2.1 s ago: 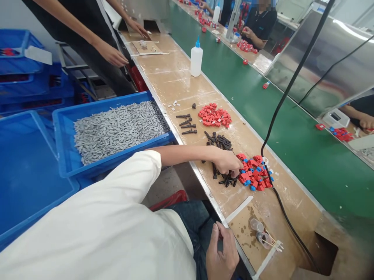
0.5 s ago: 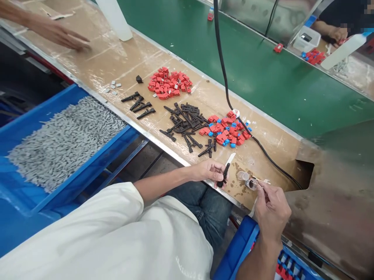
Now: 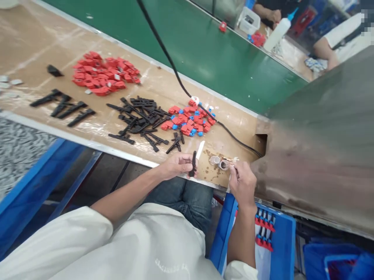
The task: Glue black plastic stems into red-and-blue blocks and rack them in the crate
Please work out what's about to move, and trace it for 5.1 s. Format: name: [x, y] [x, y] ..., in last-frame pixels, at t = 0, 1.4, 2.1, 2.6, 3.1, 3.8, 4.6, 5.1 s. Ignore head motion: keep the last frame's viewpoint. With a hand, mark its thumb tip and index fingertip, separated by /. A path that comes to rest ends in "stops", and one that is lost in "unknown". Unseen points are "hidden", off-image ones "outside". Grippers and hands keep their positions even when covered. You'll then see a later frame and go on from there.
black plastic stem: [193, 164] [203, 157] [212, 160] [212, 162] [209, 163] [208, 168] [201, 160] [199, 157]
wooden cotton swab: [230, 165] [231, 163] [241, 168] [228, 177] [218, 180] [213, 184] [242, 181] [241, 174]
left hand: [195, 168]/[197, 169] [203, 161]/[207, 162] [214, 162]/[218, 163] [213, 165]/[217, 167] [212, 166]/[214, 169] [210, 171]/[211, 173] [207, 159]/[203, 164] [207, 158]/[199, 162]
right hand: [232, 167]/[228, 164] [238, 168]/[234, 166] [246, 168]/[244, 170] [233, 177]/[233, 175] [220, 182]/[217, 181] [215, 186]/[213, 185] [246, 180]/[248, 181] [247, 174]/[246, 176]

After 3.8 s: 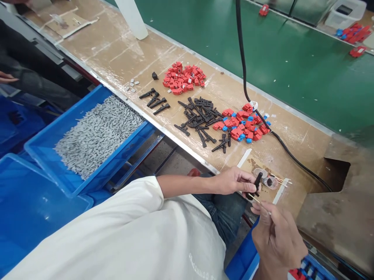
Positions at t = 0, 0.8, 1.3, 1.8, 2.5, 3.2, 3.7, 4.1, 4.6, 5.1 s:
black plastic stem: [256, 184] [247, 172] [246, 168] [241, 166] [237, 162] [209, 162] [213, 168] [215, 173] [215, 170] [215, 174]
wooden cotton swab: [259, 204] [301, 217] [300, 206] [289, 195] [277, 183] stops
left hand: [261, 188]/[256, 191] [257, 173]/[247, 176] [256, 172]/[243, 173] [251, 169]/[237, 170] [246, 162]/[235, 166] [214, 158]/[208, 163] [219, 173]/[213, 174] [219, 174]/[214, 177] [220, 167]/[213, 172] [222, 169]/[214, 174]
right hand: [260, 207]/[258, 206] [310, 218]/[310, 221] [309, 210]/[305, 211] unknown

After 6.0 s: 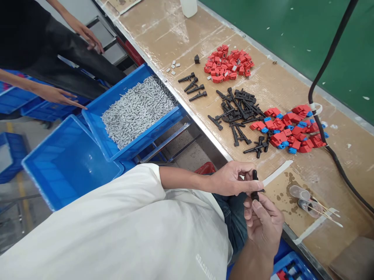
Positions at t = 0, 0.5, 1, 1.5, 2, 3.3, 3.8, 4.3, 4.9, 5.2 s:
black plastic stem: [255, 185] [255, 185] [254, 184] [256, 186] [256, 187] [258, 186] [258, 184] [261, 185] [267, 177] [269, 184]
left hand: [272, 189]/[250, 186] [270, 190]/[250, 186] [270, 188]/[251, 186] [270, 188]/[253, 186] [269, 191]/[252, 188] [276, 189]/[256, 187] [276, 182]/[257, 185] [266, 183]/[263, 187] [284, 173]/[263, 175] [291, 191]/[264, 181]
right hand: [255, 201]/[251, 195] [254, 197]/[252, 194] [253, 195]/[253, 193] [255, 200]/[255, 193] [264, 202]/[257, 196] [254, 202]/[257, 195] [270, 205]/[251, 203] [251, 211]/[244, 210] [252, 214]/[246, 211] [267, 206]/[254, 201]

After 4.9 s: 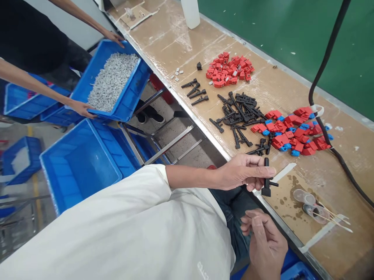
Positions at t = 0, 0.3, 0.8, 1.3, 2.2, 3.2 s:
black plastic stem: [266, 177] [268, 185] [270, 188] [271, 186] [265, 184] [262, 183]
left hand: [282, 173]/[263, 176] [290, 190]/[264, 182] [288, 198]/[268, 189] [267, 203]/[278, 196] [261, 199]/[270, 192] [277, 186]/[260, 187]
right hand: [254, 216]/[248, 214] [267, 208]/[254, 203] [267, 208]/[262, 203] [267, 203]/[262, 203] [258, 200]/[256, 202] [258, 199]/[256, 202]

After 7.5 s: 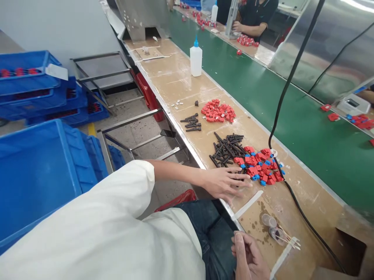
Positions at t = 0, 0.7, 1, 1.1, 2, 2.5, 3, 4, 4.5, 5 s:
black plastic stem: hidden hidden hidden hidden hidden hidden hidden [217, 163] [226, 181] [244, 213]
left hand: [231, 202]/[243, 195] [230, 225]/[233, 223] [229, 182]/[226, 183] [237, 181]/[235, 180] [261, 193]/[259, 190] [252, 196]/[263, 203] [260, 202]/[257, 196] [216, 166]/[215, 162] [216, 163]/[219, 158] [256, 234]/[262, 225]

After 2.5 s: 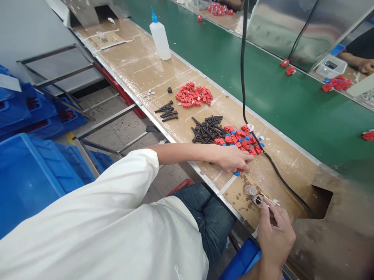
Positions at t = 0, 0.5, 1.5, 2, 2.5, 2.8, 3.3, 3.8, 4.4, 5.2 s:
wooden cotton swab: [265, 203] [265, 204] [257, 198] [260, 201] [264, 204] [265, 205] [261, 197] [261, 197] [270, 203] [271, 205]
red-and-blue block: [240, 171] [244, 169] [246, 162] stops
black plastic stem: hidden hidden [197, 145] [204, 159] [217, 183] [235, 195] [236, 197] [238, 199] [242, 204] [248, 209]
left hand: [234, 169]/[244, 173] [242, 173]/[240, 168] [196, 148]/[196, 145] [194, 144]/[198, 139] [223, 197]/[235, 190] [241, 198]/[248, 199] [243, 194]/[246, 200] [247, 196]/[246, 201] [252, 199]/[248, 205] [256, 202]/[252, 212]

